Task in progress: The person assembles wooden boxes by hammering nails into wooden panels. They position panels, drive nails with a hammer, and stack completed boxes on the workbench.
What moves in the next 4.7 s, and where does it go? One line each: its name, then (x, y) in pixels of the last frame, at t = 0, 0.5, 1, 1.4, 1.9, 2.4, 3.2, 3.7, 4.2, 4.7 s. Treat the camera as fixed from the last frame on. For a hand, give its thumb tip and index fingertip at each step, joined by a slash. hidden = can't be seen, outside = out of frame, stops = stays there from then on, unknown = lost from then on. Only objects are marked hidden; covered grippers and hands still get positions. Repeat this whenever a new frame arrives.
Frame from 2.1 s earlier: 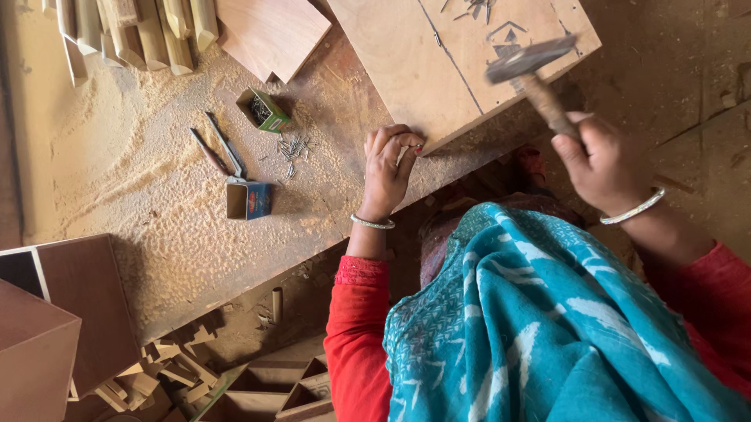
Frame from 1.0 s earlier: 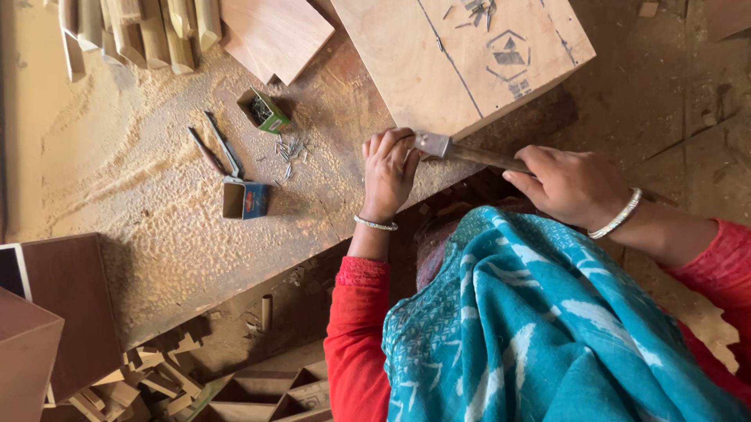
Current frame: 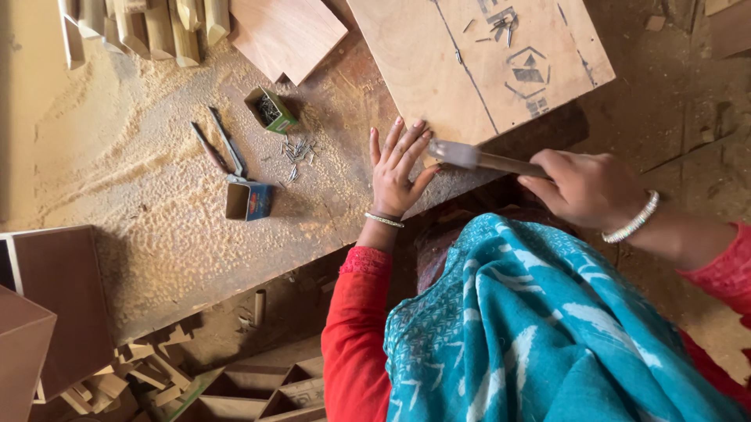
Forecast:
hammer with wooden handle: (505, 164) (537, 169) (508, 165) (521, 173) (512, 162) (587, 118) (583, 104) (628, 76) (654, 114) (662, 158)
wooden box stamped SILVER: (475, 64) (480, 68) (487, 64) (492, 68) (487, 67) (493, 57) (521, 41) (520, 85) (527, 76) (527, 76)
left hand: (440, 164)/(427, 130) (441, 168)/(429, 132) (441, 169)/(431, 131) (432, 172)/(432, 132) (428, 168)/(433, 123) (453, 192)/(458, 128) (353, 18)/(331, 8) (382, 182)/(359, 180) (457, 94)/(454, 93) (497, 117)/(495, 105)
right hand: (524, 179)/(540, 167) (542, 183)/(544, 169) (527, 184)/(552, 175) (525, 187)/(550, 176) (529, 187)/(555, 182) (590, 156)/(601, 173) (565, 142)/(578, 120) (648, 21)/(628, 23) (666, 92)/(641, 89) (644, 169)/(623, 171)

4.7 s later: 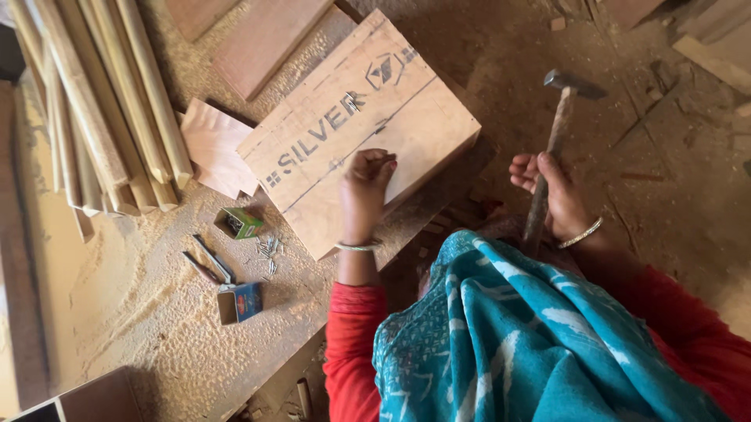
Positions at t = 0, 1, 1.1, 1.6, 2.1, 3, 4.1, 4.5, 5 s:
hammer with wooden handle: (555, 141) (499, 169) (490, 178) (499, 177) (513, 171) (526, 154) (490, 176) (486, 163) (486, 163)
left hand: (393, 162)/(387, 154) (424, 176)/(423, 172) (425, 176)/(423, 172) (426, 179)/(423, 173) (422, 189)/(406, 158) (419, 182)/(408, 155) (423, 176)/(413, 151) (356, 125)/(348, 118) (346, 144)/(344, 138)
right hand: (546, 155)/(532, 162) (514, 186)/(529, 188) (504, 193)/(519, 189) (513, 190)/(527, 179) (512, 188)/(520, 172) (525, 177)/(527, 162) (504, 186)/(524, 181) stops

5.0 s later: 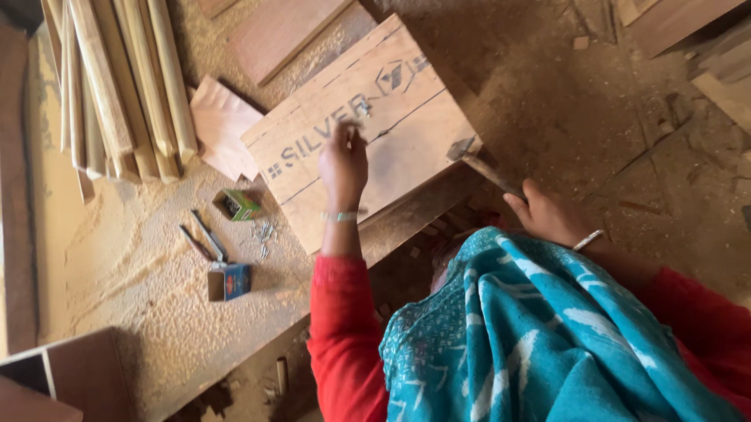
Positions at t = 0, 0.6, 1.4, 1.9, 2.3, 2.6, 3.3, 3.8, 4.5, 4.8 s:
hammer with wooden handle: (495, 178) (493, 163) (436, 205) (476, 212) (470, 190) (461, 200) (438, 195) (485, 233) (471, 169) (472, 170)
left hand: (357, 139)/(357, 132) (379, 209)/(377, 203) (385, 207)/(376, 198) (384, 208)/(365, 188) (382, 208)/(363, 189) (381, 209)/(364, 188) (383, 205)/(366, 187) (384, 209)/(370, 188) (372, 134)/(365, 125) (371, 117)/(372, 110)
right hand: (509, 199)/(527, 199) (505, 184)/(528, 188) (453, 217)/(467, 204) (480, 221)/(489, 202) (465, 202)/(473, 183) (462, 204)/(463, 186) (461, 201)/(467, 191) (471, 228)/(478, 201) (492, 184)/(511, 184) (490, 187)/(509, 185)

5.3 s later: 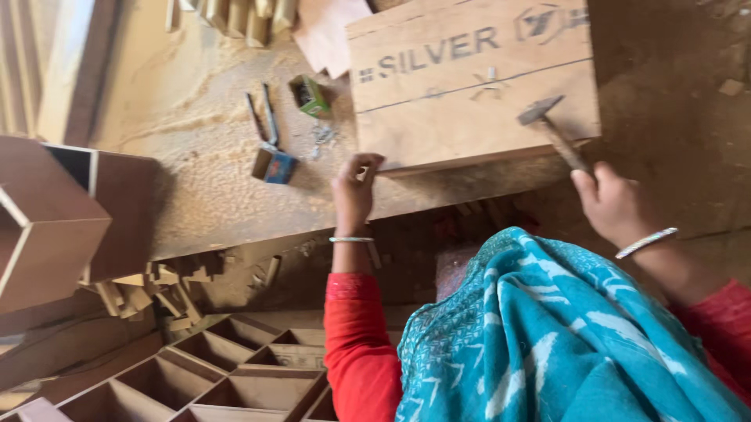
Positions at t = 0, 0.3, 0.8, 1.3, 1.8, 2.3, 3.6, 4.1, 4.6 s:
hammer with wooden handle: (566, 148) (565, 139) (457, 174) (436, 175) (463, 190) (426, 170) (403, 219) (344, 242) (328, 233)
left hand: (376, 160)/(376, 157) (394, 166)/(394, 160) (395, 165)/(394, 159) (397, 163)/(394, 157) (405, 171)/(394, 140) (405, 169)/(393, 140) (377, 205)/(394, 197) (328, 196)/(318, 201) (427, 207)/(443, 207)
right hand: (578, 173)/(594, 180) (578, 168)/(594, 183) (489, 197)/(507, 200) (475, 191)/(496, 186) (476, 204)/(498, 190) (472, 187)/(486, 177) (434, 226)/(433, 210) (472, 111)/(490, 76) (502, 127)/(501, 122)

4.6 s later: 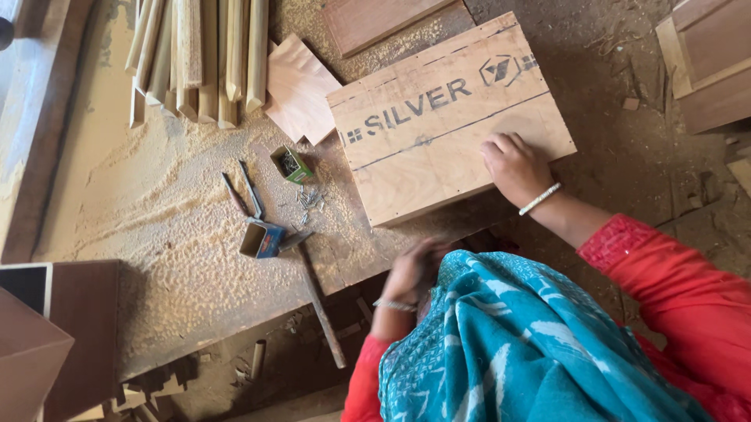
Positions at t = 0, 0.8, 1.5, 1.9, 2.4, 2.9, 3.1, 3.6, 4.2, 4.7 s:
wooden box stamped SILVER: (451, 120) (451, 120) (469, 103) (497, 92) (488, 101) (360, 153) (247, 195) outside outside outside
left hand: (424, 241)/(439, 238) (293, 174)/(304, 172) (368, 185)/(372, 176) (380, 182)/(394, 176) (376, 202)/(347, 176) (338, 305)/(278, 290) (253, 355)/(195, 362) outside outside (6, 280)/outside
right hand: (485, 155)/(484, 151) (469, 160)/(473, 158) (608, 76)/(605, 80) (588, 72)/(585, 76) (579, 52)/(578, 47) (409, 32)/(405, 27) (331, 46)/(328, 41) (344, 98)/(344, 92) (382, 113)/(381, 106) (408, 122)/(402, 113)

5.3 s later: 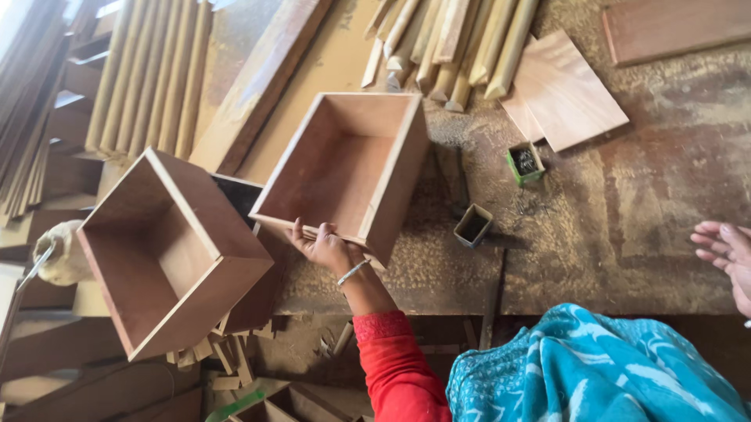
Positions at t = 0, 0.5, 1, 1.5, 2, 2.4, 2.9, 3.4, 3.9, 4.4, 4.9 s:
hammer with wooden handle: (494, 293) (494, 293) (494, 293) (494, 293) (494, 293) (494, 293) (494, 293) (494, 293) (494, 293) (494, 293) (565, 277)
pale plywood panel: (568, 90) (568, 90) (568, 90) (641, 62) (710, 100) (695, 134) (675, 157) (746, 190) stops
long reddish-brown wooden panel: (681, 26) (681, 26) (681, 26) (681, 26) (681, 26) (694, 26) (708, 158) (729, 175) (750, 183) outside outside
left hand: (328, 224)/(297, 218) (335, 237)/(308, 230) (356, 282)/(341, 276) (609, 249)/(596, 242) (704, 151)/(694, 146) (697, 189)/(686, 186) (675, 222)/(669, 217) (718, 246)/(706, 239) (725, 249)/(682, 224) (591, 265)/(569, 267) (589, 284)/(571, 277)
right hand: (725, 221)/(701, 224) (732, 249)/(713, 247) (727, 169)/(706, 166) (668, 104)/(659, 102) outside outside outside outside/(726, 282) outside outside (667, 296)/(657, 274)

